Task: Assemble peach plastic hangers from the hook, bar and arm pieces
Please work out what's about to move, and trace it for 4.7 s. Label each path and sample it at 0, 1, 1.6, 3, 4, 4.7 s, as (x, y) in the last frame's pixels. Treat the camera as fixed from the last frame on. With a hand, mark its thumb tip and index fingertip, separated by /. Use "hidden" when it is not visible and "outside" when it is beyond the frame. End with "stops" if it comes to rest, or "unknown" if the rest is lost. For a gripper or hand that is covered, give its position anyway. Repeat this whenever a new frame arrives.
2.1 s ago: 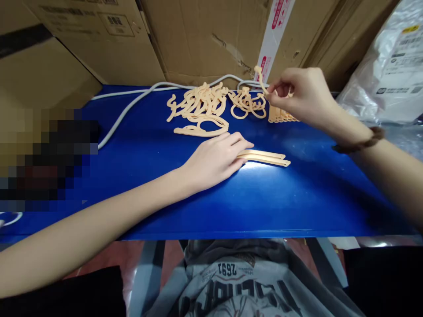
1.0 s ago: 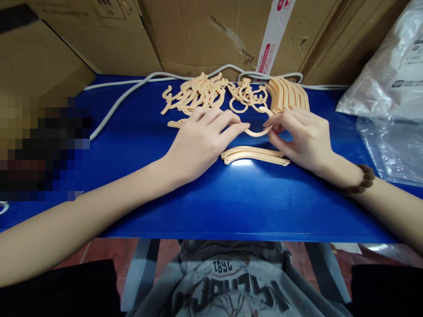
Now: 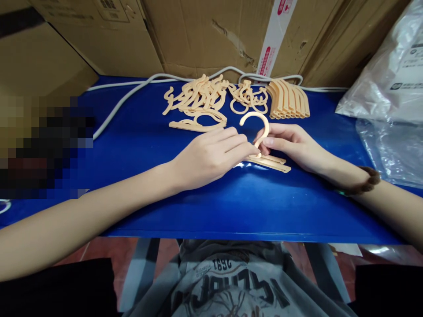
peach plastic hanger hook: (265, 125) (273, 117) (273, 119) (270, 121) (268, 125) (268, 127)
peach plastic hanger arm: (264, 158) (269, 156) (234, 126) (225, 143) (222, 142) (216, 145)
peach plastic hanger arm: (262, 162) (269, 162) (274, 160) stops
left hand: (250, 153)/(252, 153) (250, 145)/(243, 147) (241, 114)/(241, 131) (247, 145)/(248, 138) (250, 155)/(260, 134) (244, 151)/(259, 145)
right hand: (258, 142)/(256, 148) (263, 128)/(259, 111) (262, 130)/(257, 113) (263, 135)/(258, 113) (260, 142)/(247, 114) (260, 143)/(250, 119)

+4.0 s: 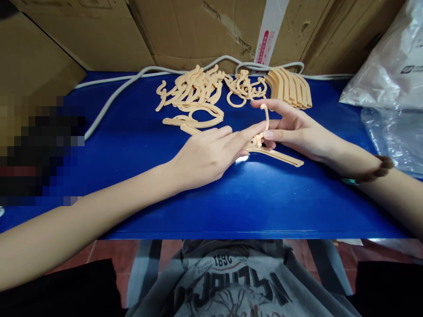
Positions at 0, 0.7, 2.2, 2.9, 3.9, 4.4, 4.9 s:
peach plastic hanger hook: (267, 118) (267, 119) (267, 123) (269, 126) (253, 100) (242, 108) (254, 108)
peach plastic hanger arm: (218, 138) (213, 142) (211, 145) (210, 146) (209, 154) (207, 163) (210, 162)
peach plastic hanger arm: (272, 153) (272, 153) (272, 153) (272, 153) (266, 151) (263, 151) (269, 157)
left hand: (248, 151)/(259, 128) (242, 147)/(258, 140) (236, 148)/(253, 142) (230, 155)/(254, 144) (242, 144)/(236, 136) (241, 138)/(233, 141) (257, 155)/(240, 145)
right hand: (259, 137)/(244, 106) (258, 137)/(248, 112) (258, 142)/(246, 116) (256, 142)/(241, 118) (260, 155)/(271, 152) (261, 150)/(254, 149) (262, 140)/(266, 146)

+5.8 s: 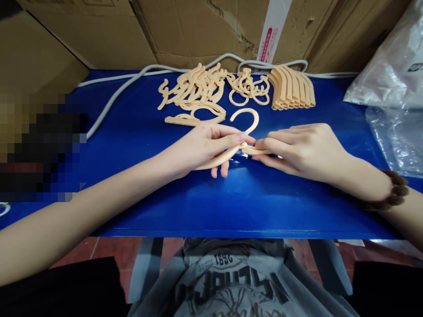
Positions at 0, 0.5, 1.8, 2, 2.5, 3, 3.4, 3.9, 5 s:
peach plastic hanger hook: (255, 119) (255, 116) (251, 116) (252, 117) (269, 121) (266, 122) (265, 122) (264, 123) (261, 122)
peach plastic hanger arm: (213, 163) (211, 162) (216, 165) (215, 165) (199, 151) stops
peach plastic hanger arm: (272, 151) (272, 150) (271, 155) (272, 156) (274, 155) (277, 147) (277, 146) (277, 143) (274, 142)
left hand: (249, 136)/(259, 147) (249, 138)/(254, 150) (248, 139)/(255, 149) (245, 140)/(247, 158) (234, 156)/(235, 154) (241, 155)/(232, 152) (243, 155)/(232, 153) (245, 157)/(233, 152) (241, 157)/(231, 149)
right hand: (254, 157)/(259, 152) (255, 154)/(261, 148) (248, 152)/(251, 161) (250, 155)/(251, 159) (251, 160)/(253, 156) (251, 158)/(260, 155) stops

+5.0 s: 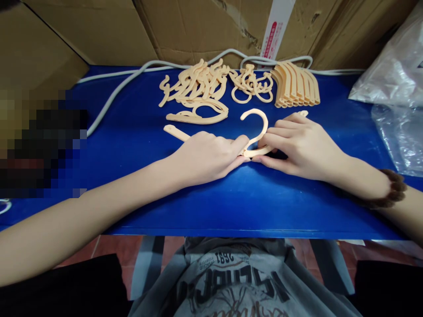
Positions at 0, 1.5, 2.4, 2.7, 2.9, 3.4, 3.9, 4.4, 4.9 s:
peach plastic hanger hook: (265, 120) (263, 119) (268, 107) (266, 110) (266, 112) (258, 115) (268, 104) (267, 119) (264, 131)
peach plastic hanger arm: (202, 146) (201, 146) (201, 146) (203, 148) (204, 148) (228, 163) (251, 163) (261, 158) (265, 159)
peach plastic hanger arm: (279, 141) (277, 141) (280, 120) (276, 111) (275, 111) (263, 110) (270, 95) (267, 113) (265, 124)
left hand: (244, 156)/(233, 148) (241, 156)/(230, 150) (238, 148)/(234, 142) (240, 153)/(234, 146) (245, 156)/(235, 148) (255, 165)/(244, 162) (256, 164)/(247, 159) (252, 157)/(246, 157) (252, 157)/(249, 155)
right hand: (255, 156)/(264, 152) (254, 156)/(261, 151) (257, 147)/(269, 123) (265, 137)/(265, 133) (260, 140)/(256, 136) (266, 131)/(259, 130) (278, 117)/(272, 119) (280, 129)/(275, 113) (277, 133)/(266, 122)

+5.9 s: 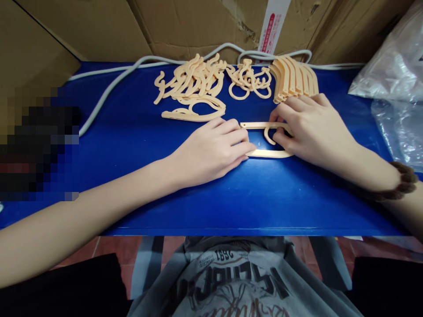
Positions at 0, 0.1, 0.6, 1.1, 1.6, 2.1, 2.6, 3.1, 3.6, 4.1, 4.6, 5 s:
peach plastic hanger hook: (267, 131) (267, 131) (266, 131) (267, 132) (271, 126) (277, 120) (283, 112) (283, 110) (281, 113) (281, 113) (281, 113) (282, 109)
peach plastic hanger arm: (268, 153) (267, 153) (268, 154) (269, 155) (269, 154) (270, 149) stops
peach plastic hanger arm: (268, 125) (267, 125) (268, 125) (264, 126) (263, 126) (269, 122) (283, 107) (283, 106) (280, 108) (280, 109) (279, 108) (284, 104)
left hand: (246, 150)/(248, 150) (246, 150)/(250, 149) (249, 151)/(249, 150) (230, 133)/(235, 119) (229, 129)/(229, 120) (222, 123)/(226, 111) (208, 117)/(218, 117) (208, 122)/(224, 117) (209, 116)/(215, 117) (214, 114)/(220, 117) (212, 117)/(232, 115) (212, 120)/(230, 116)
right hand: (274, 129)/(272, 124) (274, 128)/(272, 124) (274, 127)/(270, 125) (265, 130)/(262, 133) (251, 167)/(258, 150) (252, 154)/(253, 148) (254, 148)/(255, 143) (255, 149)/(252, 143) (253, 152)/(254, 144) (252, 151)/(251, 144) (252, 152)/(253, 145) (253, 154)/(255, 145)

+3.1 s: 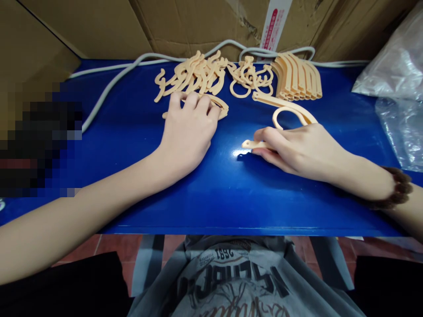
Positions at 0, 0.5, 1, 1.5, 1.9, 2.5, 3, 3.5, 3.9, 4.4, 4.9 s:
peach plastic hanger hook: (286, 108) (283, 111) (284, 111) (283, 111) (284, 107) (285, 105) (285, 106) (282, 108) (276, 114) (277, 113) (271, 119)
peach plastic hanger arm: (274, 144) (274, 146) (273, 144) (273, 145) (273, 146) (274, 145) (273, 147) (274, 152) (273, 153) (273, 151) (270, 152)
peach plastic hanger arm: (286, 104) (282, 106) (282, 107) (281, 106) (286, 102) (287, 100) (286, 101) (285, 101) (281, 111) (279, 108) (275, 114)
left hand: (209, 121)/(225, 115) (210, 114)/(216, 115) (215, 112)/(221, 115) (213, 115)/(233, 113) (212, 118)/(231, 115) (218, 121)/(225, 112) (252, 131)/(251, 95) (242, 132)/(255, 119) (242, 133)/(259, 123) (250, 140)/(246, 146) (243, 133)/(258, 115)
right hand: (256, 148)/(254, 142) (254, 151)/(255, 143) (253, 150)/(253, 143) (253, 151)/(255, 144) (254, 153)/(256, 144) (253, 150)/(256, 143) (255, 152)/(252, 144) (252, 159)/(248, 149) (257, 159)/(251, 152) (255, 156)/(246, 148) (253, 160)/(240, 150)

